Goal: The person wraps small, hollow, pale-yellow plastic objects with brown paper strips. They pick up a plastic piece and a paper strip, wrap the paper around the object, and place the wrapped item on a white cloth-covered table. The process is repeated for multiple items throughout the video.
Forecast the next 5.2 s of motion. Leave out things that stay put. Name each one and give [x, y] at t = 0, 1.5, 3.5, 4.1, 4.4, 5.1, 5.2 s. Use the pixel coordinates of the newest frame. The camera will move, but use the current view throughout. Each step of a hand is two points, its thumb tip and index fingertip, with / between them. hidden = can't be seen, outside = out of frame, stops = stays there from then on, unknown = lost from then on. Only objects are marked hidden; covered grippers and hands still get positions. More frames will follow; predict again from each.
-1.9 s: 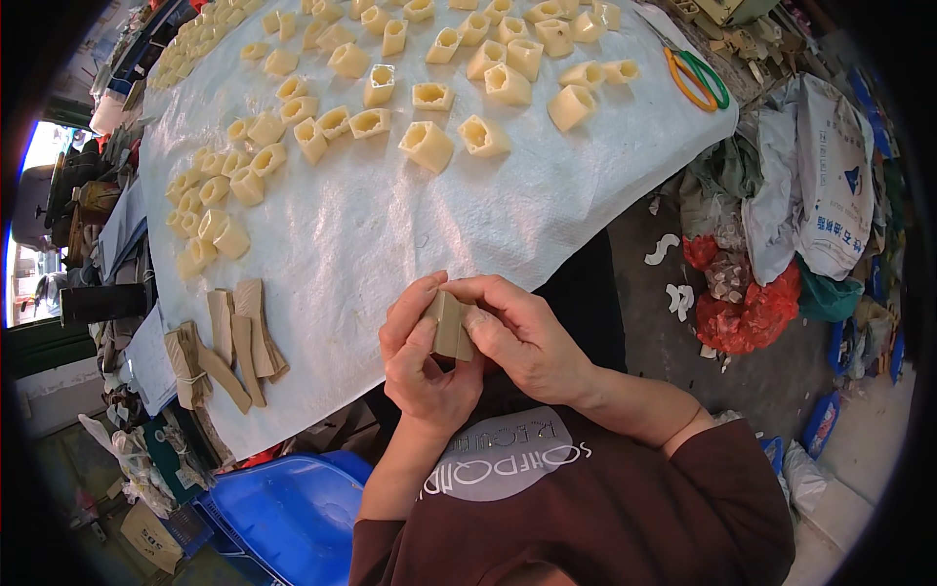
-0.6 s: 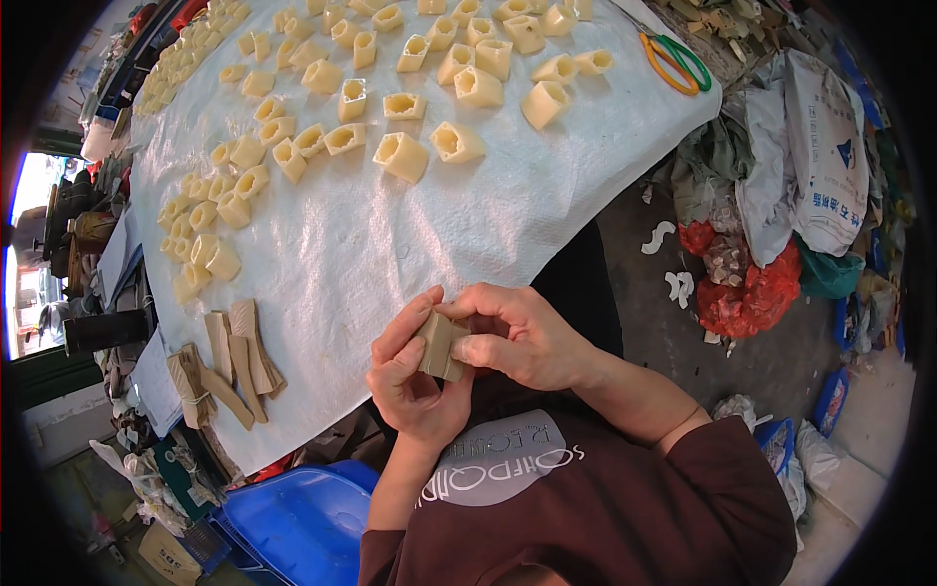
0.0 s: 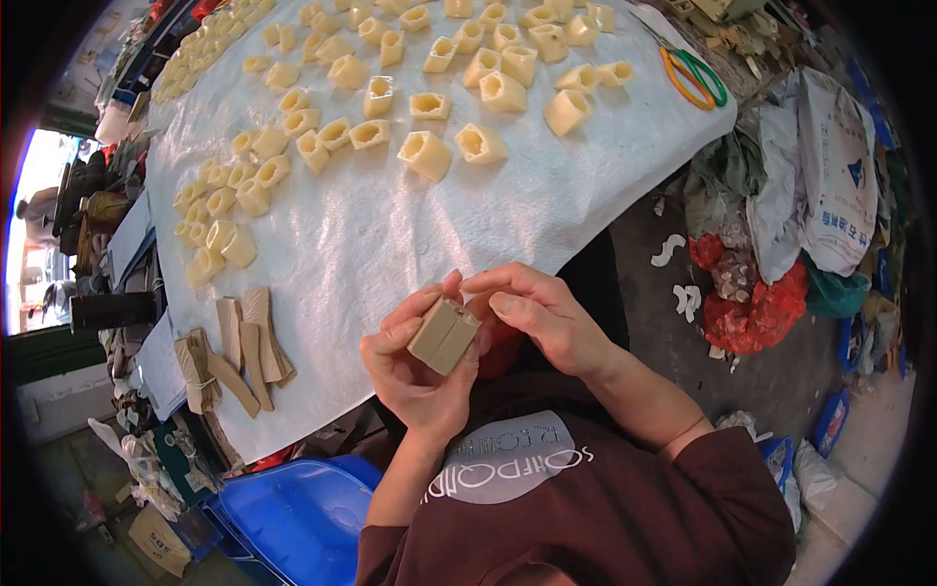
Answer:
hollow pale-yellow plastic piece wrapped in brown paper: [444, 335] [457, 347] [441, 352] [439, 349] [421, 331] [436, 315] [439, 317]
left hand: [482, 338]/[414, 323] [454, 403]/[456, 291] [388, 320]/[450, 280] [372, 315]/[426, 268] [342, 331]/[400, 266] [438, 338]/[422, 272] [444, 341]/[430, 275]
right hand: [499, 308]/[465, 289] [467, 380]/[433, 333] [452, 365]/[432, 330] [450, 375]/[434, 332] [457, 369]/[419, 311] [463, 324]/[448, 288] [463, 323]/[448, 291]

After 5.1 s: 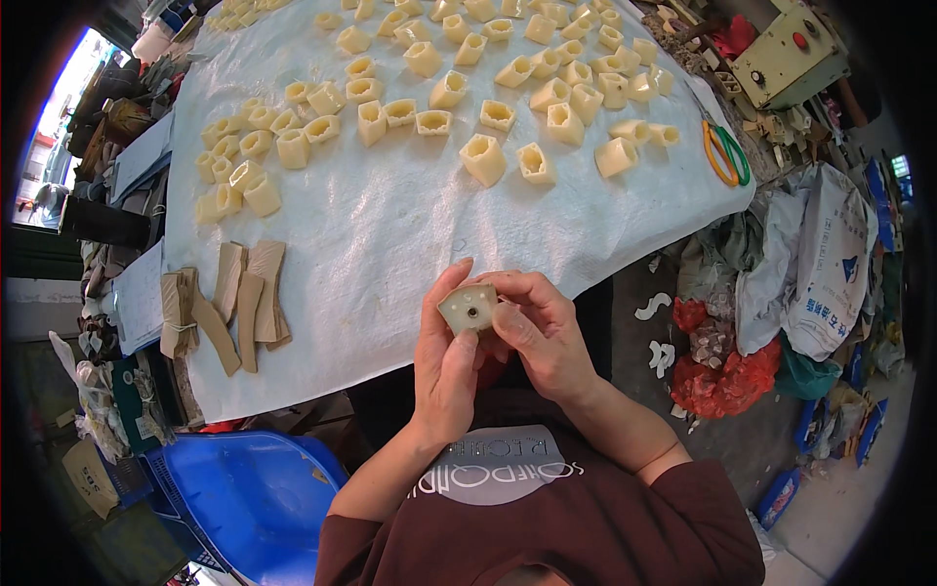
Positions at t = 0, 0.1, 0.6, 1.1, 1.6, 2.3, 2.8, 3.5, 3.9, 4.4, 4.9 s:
hollow pale-yellow plastic piece wrapped in brown paper: [468, 311] [471, 312] [461, 314] [465, 309] [465, 336] [503, 374] [501, 349] [500, 333] [497, 344] [491, 338] [446, 322]
left hand: [469, 332]/[460, 266] [473, 336]/[468, 271] [429, 314]/[464, 283] [433, 309]/[469, 283] [449, 347]/[471, 314] [476, 367]/[509, 307] [479, 339]/[511, 312] [488, 343]/[497, 294] [470, 328]/[503, 304] [446, 312]/[491, 300] [380, 309]/[459, 296]
right hand: [495, 324]/[483, 288] [494, 323]/[484, 290] [480, 329]/[476, 295] [489, 322]/[477, 296] [508, 325]/[499, 294] [507, 336]/[514, 350] [518, 301]/[485, 318] [522, 311]/[477, 301] [512, 325]/[467, 315] [511, 325]/[463, 301] [499, 298]/[456, 281]

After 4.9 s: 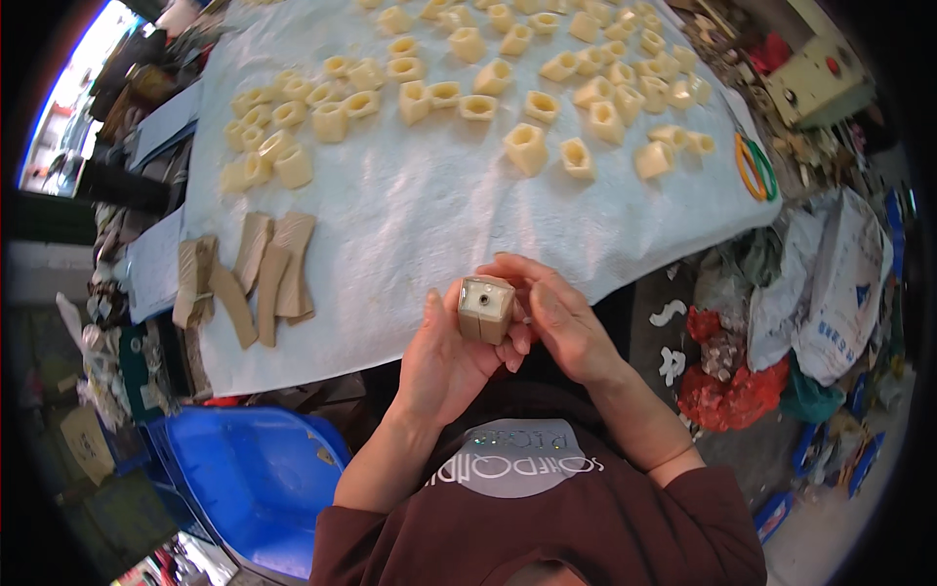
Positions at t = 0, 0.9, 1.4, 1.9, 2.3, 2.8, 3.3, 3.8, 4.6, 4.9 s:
curved brown paper strip: [269, 292] [269, 292] [251, 320] [422, 294] [449, 286] [476, 278] [485, 283] [491, 283] [475, 317] [486, 324]
left hand: [419, 288]/[499, 282] [288, 397]/[256, 386] [257, 347]/[241, 336] [414, 299]/[426, 259] [456, 298]/[444, 244] [472, 303]/[458, 238] [479, 302]/[464, 239] [490, 304]/[469, 237] [486, 318]/[490, 260] [474, 332]/[475, 264]
right hand: [541, 288]/[496, 267] [338, 298]/[312, 265] [352, 303]/[320, 263] [433, 307]/[431, 293] [468, 310]/[470, 292] [484, 306]/[488, 295] [490, 307]/[490, 299] [494, 302]/[492, 297] [509, 291]/[509, 270] [519, 283]/[521, 265]

